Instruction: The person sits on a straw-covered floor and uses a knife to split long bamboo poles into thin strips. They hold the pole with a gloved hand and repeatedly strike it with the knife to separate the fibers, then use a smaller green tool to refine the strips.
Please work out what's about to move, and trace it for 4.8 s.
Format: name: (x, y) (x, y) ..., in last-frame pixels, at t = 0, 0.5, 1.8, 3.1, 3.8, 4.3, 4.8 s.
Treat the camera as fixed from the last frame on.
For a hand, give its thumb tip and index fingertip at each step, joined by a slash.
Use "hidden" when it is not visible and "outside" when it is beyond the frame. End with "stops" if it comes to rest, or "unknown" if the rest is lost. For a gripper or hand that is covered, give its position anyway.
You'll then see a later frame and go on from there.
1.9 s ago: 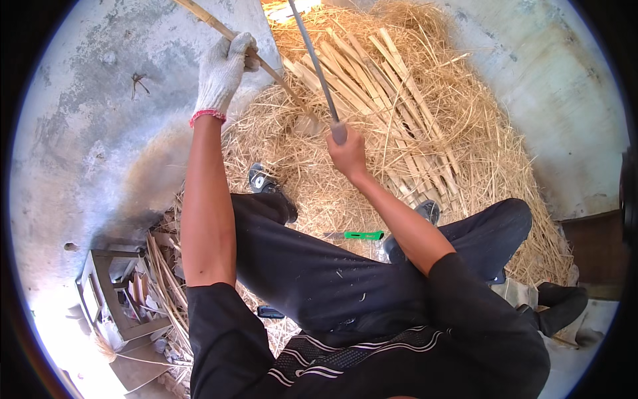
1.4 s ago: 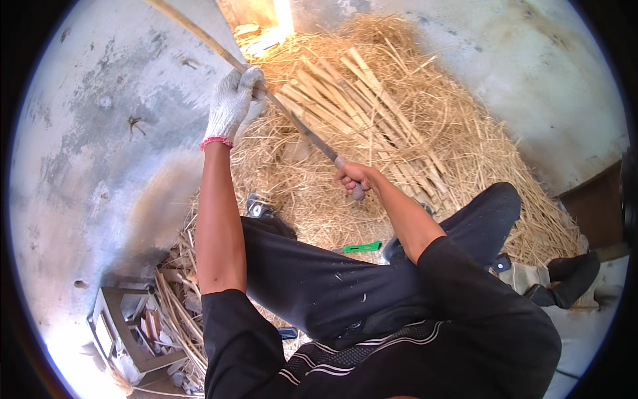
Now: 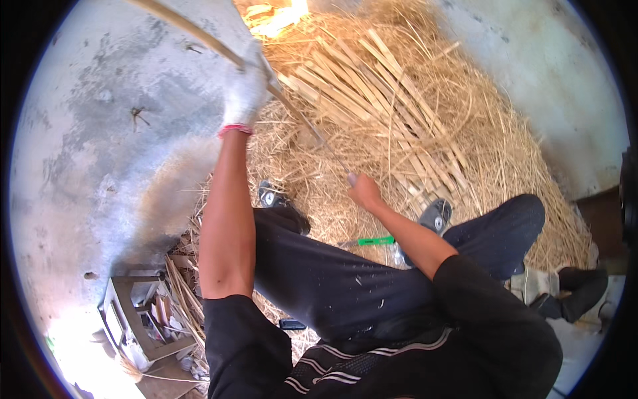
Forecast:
long bamboo strip: (244, 66) (266, 50) (246, 59) (223, 52) (236, 70) (248, 70) (231, 67)
long knife with grey handle: (337, 162) (348, 156) (336, 142) (336, 133) (339, 158) (343, 158) (323, 89)
left hand: (258, 39)/(267, 73) (293, 41)/(286, 74) (271, 46)/(270, 78) (218, 20)/(245, 55) (250, 38)/(261, 57) (252, 48)/(280, 69) (227, 38)/(254, 57)
right hand: (350, 180)/(357, 180) (355, 188)/(362, 189) (340, 167)/(351, 168) (342, 161)/(353, 168) (348, 185)/(353, 190) (346, 186)/(355, 190) (330, 152)/(337, 158)

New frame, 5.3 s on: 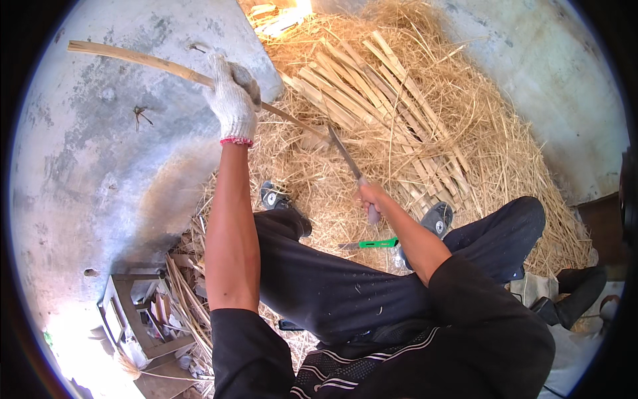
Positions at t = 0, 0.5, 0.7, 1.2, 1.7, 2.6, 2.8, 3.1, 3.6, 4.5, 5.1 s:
long bamboo strip: (207, 82) (211, 75) (204, 80) (203, 80) (198, 86) (196, 81) (202, 79) (200, 80) (198, 80) (192, 99) (194, 104)
long knife with grey handle: (352, 166) (332, 154) (329, 155) (328, 152) (325, 150) (350, 166) (330, 154) (331, 158) (327, 155) (336, 168) (331, 162)
left hand: (214, 53)/(235, 80) (222, 47)/(241, 76) (214, 50)/(232, 80) (209, 53)/(228, 77) (203, 60)/(221, 81) (197, 58)/(217, 78) (208, 53)/(229, 78) (216, 55)/(226, 83) (220, 57)/(225, 80) (204, 75)/(207, 94) (196, 78)/(201, 95)
right hand: (355, 189)/(359, 195) (340, 187)/(344, 189) (334, 186)/(343, 189) (335, 183)/(339, 183) (336, 178)/(339, 178) (357, 190)/(361, 187) (335, 185)/(347, 190) (331, 177)/(344, 191) (333, 171)/(342, 191) (340, 174)/(348, 190) (341, 177)/(349, 194)

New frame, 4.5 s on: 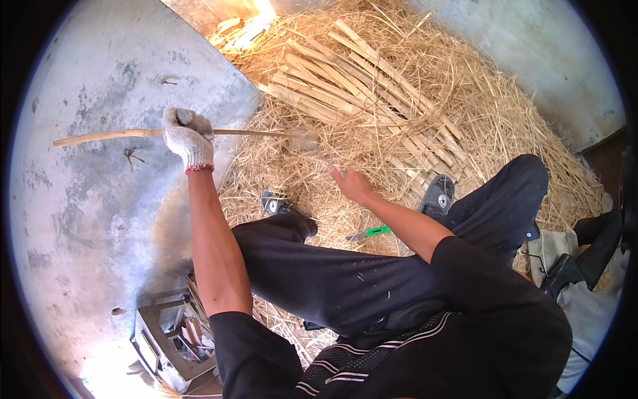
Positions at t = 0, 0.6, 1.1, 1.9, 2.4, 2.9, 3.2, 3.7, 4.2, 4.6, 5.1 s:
long bamboo strip: (169, 133) (174, 136) (173, 125) (172, 107) (190, 91) (210, 86) (224, 77) (201, 87) (206, 83) (190, 97) (197, 96)
long knife with grey handle: (327, 164) (320, 159) (334, 155) (343, 151) (304, 107) (324, 148) (322, 144) (300, 144) (295, 127) (319, 152) (327, 157)
right hand: (331, 168)/(344, 182) (332, 171)/(345, 186) (340, 171)/(354, 180) (351, 157)/(362, 178) (332, 151)/(342, 168) (332, 163)/(348, 183) (339, 157)/(344, 181) (325, 169)/(341, 190) (314, 155)/(333, 176) (332, 160)/(343, 183) (329, 168)/(345, 183)

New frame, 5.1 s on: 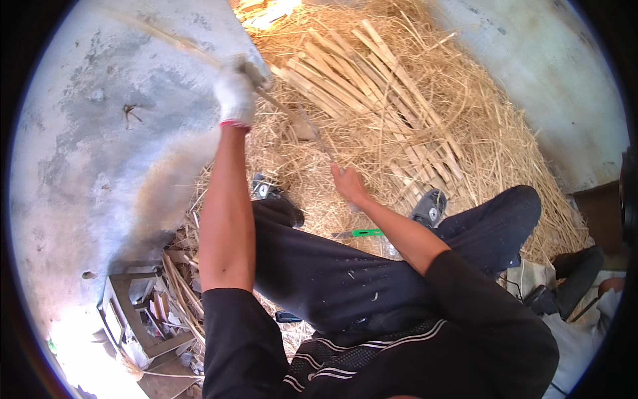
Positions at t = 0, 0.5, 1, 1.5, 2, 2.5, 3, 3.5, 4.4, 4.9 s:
long bamboo strip: (214, 62) (209, 66) (199, 71) (198, 67) (197, 71) (206, 65) (198, 68) (192, 86) (187, 84) (196, 74)
long knife with grey handle: (328, 152) (323, 143) (341, 159) (316, 145) (308, 139) (303, 111) (316, 139) (319, 149) (322, 151) (321, 143)
left hand: (245, 58)/(244, 76) (233, 60)/(241, 73) (226, 59)/(231, 76) (227, 54)/(237, 74) (222, 56)/(232, 78) (229, 51)/(237, 76) (230, 58)/(232, 80) (219, 70)/(219, 90) (215, 72)/(217, 86) (222, 61)/(224, 75)
right hand: (329, 163)/(341, 181) (327, 152)/(340, 179) (346, 169)/(356, 189) (327, 164)/(333, 185) (319, 159)/(326, 179) (322, 146)/(328, 166) (330, 160)/(332, 184) (326, 158)/(330, 180) (330, 154)/(337, 177) (328, 147)/(333, 173)

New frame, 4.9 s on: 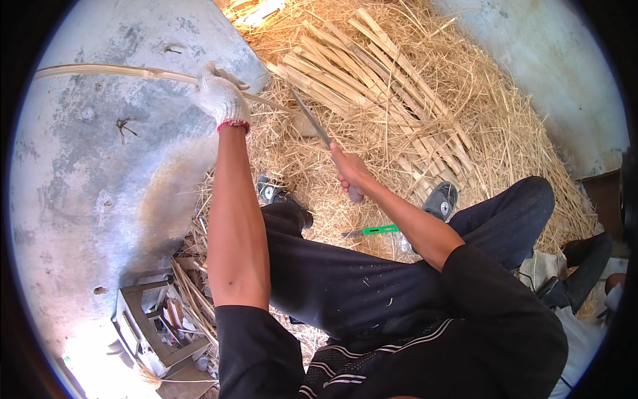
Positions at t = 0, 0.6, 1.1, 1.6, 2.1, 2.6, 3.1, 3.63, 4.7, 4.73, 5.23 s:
long bamboo strip: (184, 79) (184, 85) (217, 44) (212, 48) (194, 63) (177, 82) (172, 94) (164, 118) (187, 80) (188, 81) (203, 54)
long knife with grey handle: (325, 139) (329, 133) (307, 88) (346, 150) (322, 152) (312, 147) (294, 130) (304, 129) (343, 147) (344, 151) (322, 137)
left hand: (211, 62)/(214, 76) (214, 66)/(221, 79) (252, 43)/(258, 58) (246, 43)/(254, 56) (220, 54)/(229, 71) (198, 66)/(214, 81) (192, 76)/(208, 93) (183, 93)/(197, 110) (210, 63)/(221, 82) (210, 63)/(221, 81) (230, 45)/(244, 59)
right hand: (333, 142)/(340, 169) (339, 147)/(347, 169) (327, 124)/(337, 148) (352, 158)/(359, 182) (325, 164)/(337, 177) (317, 170)/(326, 167) (303, 155)/(316, 164) (310, 142)/(324, 161) (344, 161)/(355, 168) (344, 160)/(354, 169) (325, 150)/(333, 164)

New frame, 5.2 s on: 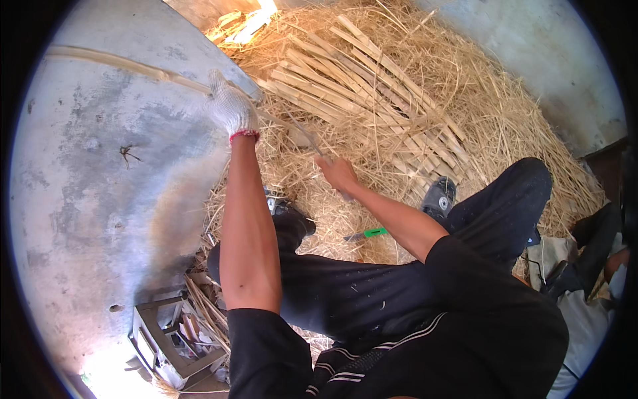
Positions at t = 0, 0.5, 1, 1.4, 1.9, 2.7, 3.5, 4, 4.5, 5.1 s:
long bamboo strip: (189, 84) (177, 126) (158, 126) (153, 159) (154, 130) (217, 96) (156, 128) (164, 116) (159, 115) (155, 111)
long knife with grey handle: (314, 147) (324, 147) (304, 104) (291, 97) (295, 103) (250, 161) (317, 110) (322, 113) (309, 124) (309, 132)
left hand: (213, 73)/(228, 84) (189, 105)/(202, 119) (128, 99)/(140, 123) (86, 153)/(104, 171) (172, 117)/(184, 116) (221, 100)/(229, 95) (186, 115)/(187, 113) (197, 98)/(202, 99) (175, 100)/(183, 106) (170, 108)/(168, 109)
right hand: (318, 160)/(328, 171) (327, 163)/(340, 178) (310, 154)/(319, 152) (310, 150)/(314, 138) (298, 147)/(306, 154) (292, 196)/(301, 192) (321, 144)/(332, 136) (326, 146)/(337, 142) (316, 153)/(329, 160) (317, 158)/(331, 167)

